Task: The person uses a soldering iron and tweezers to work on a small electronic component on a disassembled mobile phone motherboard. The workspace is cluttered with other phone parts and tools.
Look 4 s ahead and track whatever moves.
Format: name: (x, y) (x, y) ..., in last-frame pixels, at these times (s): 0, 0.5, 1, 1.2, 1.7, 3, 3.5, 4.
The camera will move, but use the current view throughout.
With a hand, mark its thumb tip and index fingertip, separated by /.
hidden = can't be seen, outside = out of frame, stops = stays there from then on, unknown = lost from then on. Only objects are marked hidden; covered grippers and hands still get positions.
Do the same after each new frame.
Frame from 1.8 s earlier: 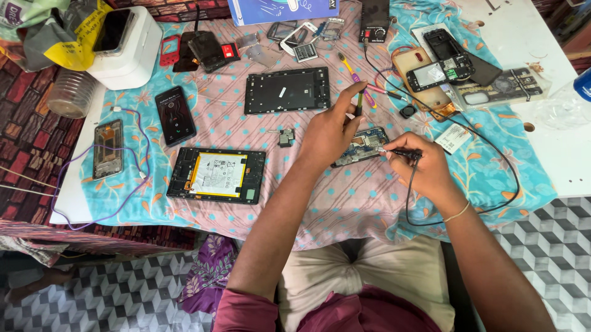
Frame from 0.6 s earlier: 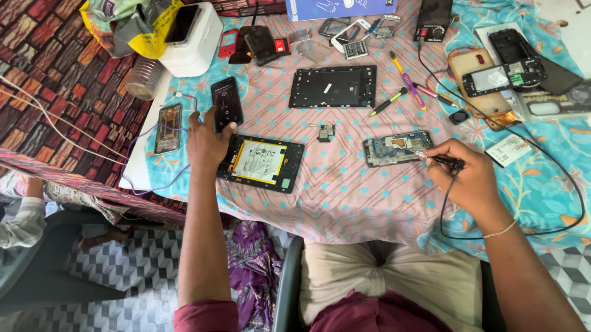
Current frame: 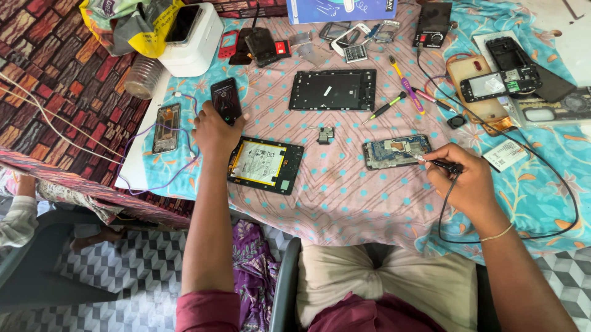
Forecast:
black smartphone: (226, 101) (215, 97) (197, 198) hidden hidden hidden hidden hidden
green and black screwdriver: (387, 106) (387, 106) (387, 106) (387, 106) (387, 106) hidden (356, 111) (352, 131)
corded soldering iron: (441, 164) (439, 165) (439, 172) (446, 173) (465, 167) (437, 163) (434, 162) (430, 162)
left hand: (246, 120)/(208, 107) (233, 113)/(221, 112) (185, 178)/(214, 153) (202, 194)/(225, 168) (304, 248)/(298, 218) (388, 112)/(399, 100) (368, 116)/(358, 87) (365, 132)/(360, 113)
right hand: (428, 167)/(428, 159) (428, 171)/(426, 161) (428, 180)/(427, 170) (435, 177)/(432, 168) (450, 164)/(450, 160) (422, 161)/(421, 158) (422, 162)/(420, 159) (415, 160)/(414, 157)

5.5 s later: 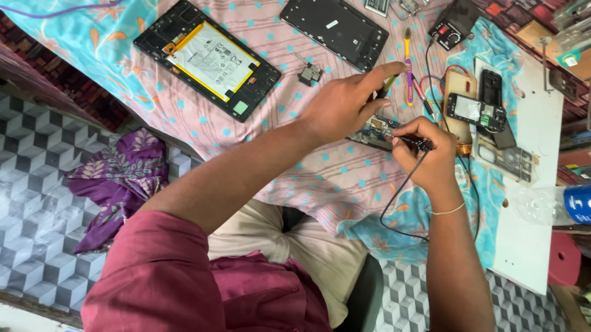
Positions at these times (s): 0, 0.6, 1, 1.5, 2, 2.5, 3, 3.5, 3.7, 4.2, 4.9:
right hand: (396, 137)/(397, 134) (394, 142)/(394, 136) (401, 139)/(396, 138) (401, 139)/(396, 138) (407, 141)/(399, 142) (410, 139)/(400, 139) (410, 140)/(400, 140) (409, 139)/(401, 139) (408, 138)/(400, 139) (402, 137)/(395, 137) (400, 137)/(394, 135)

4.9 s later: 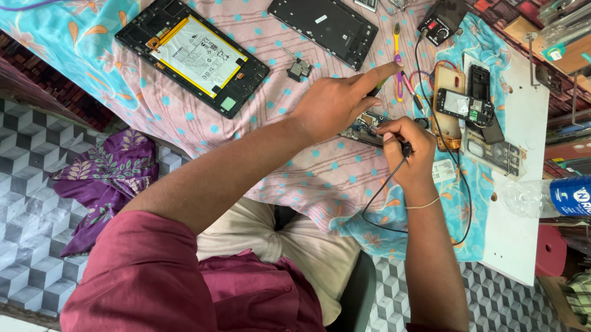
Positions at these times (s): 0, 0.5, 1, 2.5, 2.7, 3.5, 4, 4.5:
corded soldering iron: (399, 141) (401, 141) (403, 141) (410, 144) stops
left hand: (378, 105)/(393, 63) (378, 106)/(394, 64) (377, 105)/(394, 64) (378, 109)/(399, 70) (378, 110)/(398, 71) (377, 110)/(403, 74) (377, 111)/(405, 74) (374, 109)/(400, 70)
right hand: (389, 133)/(382, 132) (391, 132)/(385, 132) (395, 131)/(387, 131) (403, 137)/(393, 138) stops

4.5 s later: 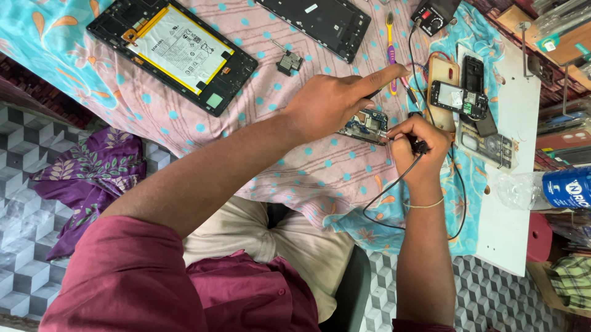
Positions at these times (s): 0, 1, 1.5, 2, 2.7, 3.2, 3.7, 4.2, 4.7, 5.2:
green and black screwdriver: (372, 94) (371, 95) (371, 93) (372, 94) (368, 85) (369, 85) (366, 79) (362, 73) (362, 74) (364, 78)
corded soldering iron: (411, 143) (412, 141) (404, 140) (399, 139) (396, 141) (395, 142) (393, 143) (396, 149) stops
left hand: (371, 107)/(401, 66) (371, 109)/(399, 67) (372, 109)/(399, 66) (370, 108)/(399, 64) (370, 102)/(390, 51) (367, 99)/(392, 51) (372, 95)/(389, 40) (365, 89)/(379, 34) (362, 90)/(375, 39) (364, 92)/(380, 39)
right hand: (401, 136)/(392, 137) (403, 133)/(396, 134) (393, 133)/(386, 132) (386, 132)/(382, 128) (384, 134)/(381, 130) (384, 133)/(381, 130) (378, 135)/(378, 132) (382, 140)/(382, 137) (382, 140)/(382, 137) (386, 142)/(386, 139)

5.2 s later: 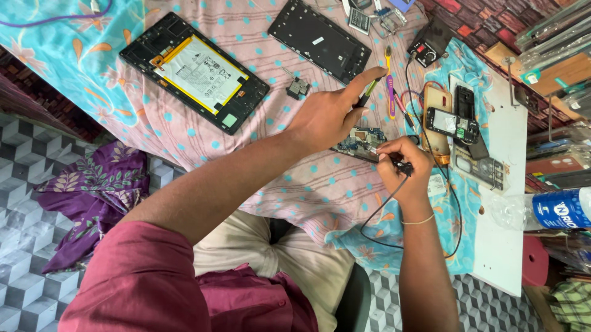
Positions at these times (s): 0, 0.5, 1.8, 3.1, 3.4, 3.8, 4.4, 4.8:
corded soldering iron: (395, 162) (425, 118) (392, 107) (390, 108) (392, 108) (391, 107) (401, 109) (399, 113)
right hand: (385, 155)/(385, 152) (415, 118)/(416, 112) (395, 100)/(402, 96) (393, 100)/(401, 99) (395, 99)/(404, 98) (393, 99)/(403, 98) (399, 103)/(411, 101) (397, 107)/(409, 105)

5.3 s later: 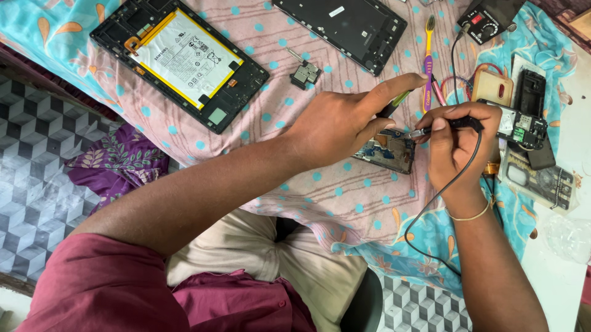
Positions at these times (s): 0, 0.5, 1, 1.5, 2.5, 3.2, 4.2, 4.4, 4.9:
green and black screwdriver: (389, 109) (389, 110) (387, 107) (389, 107) (389, 104) (380, 88) (378, 93) stops
corded soldering iron: (440, 127) (438, 131) (437, 132) (435, 134) (424, 141) (426, 143) (457, 127) (457, 125) (453, 124)
left hand: (397, 129)/(416, 72) (395, 130)/(416, 73) (393, 126)/(415, 71) (392, 127)/(414, 70) (395, 125)/(413, 66) (386, 104)/(390, 44) (382, 109)/(391, 48) (383, 111)/(390, 52) (383, 114)/(390, 50)
right hand: (437, 120)/(455, 117) (433, 124)/(450, 121) (432, 126)/(449, 122) (431, 127)/(447, 125) (415, 140)/(432, 132) (419, 138)/(437, 135) (456, 115)/(470, 118) (457, 114)/(471, 117) (451, 111)/(469, 115)

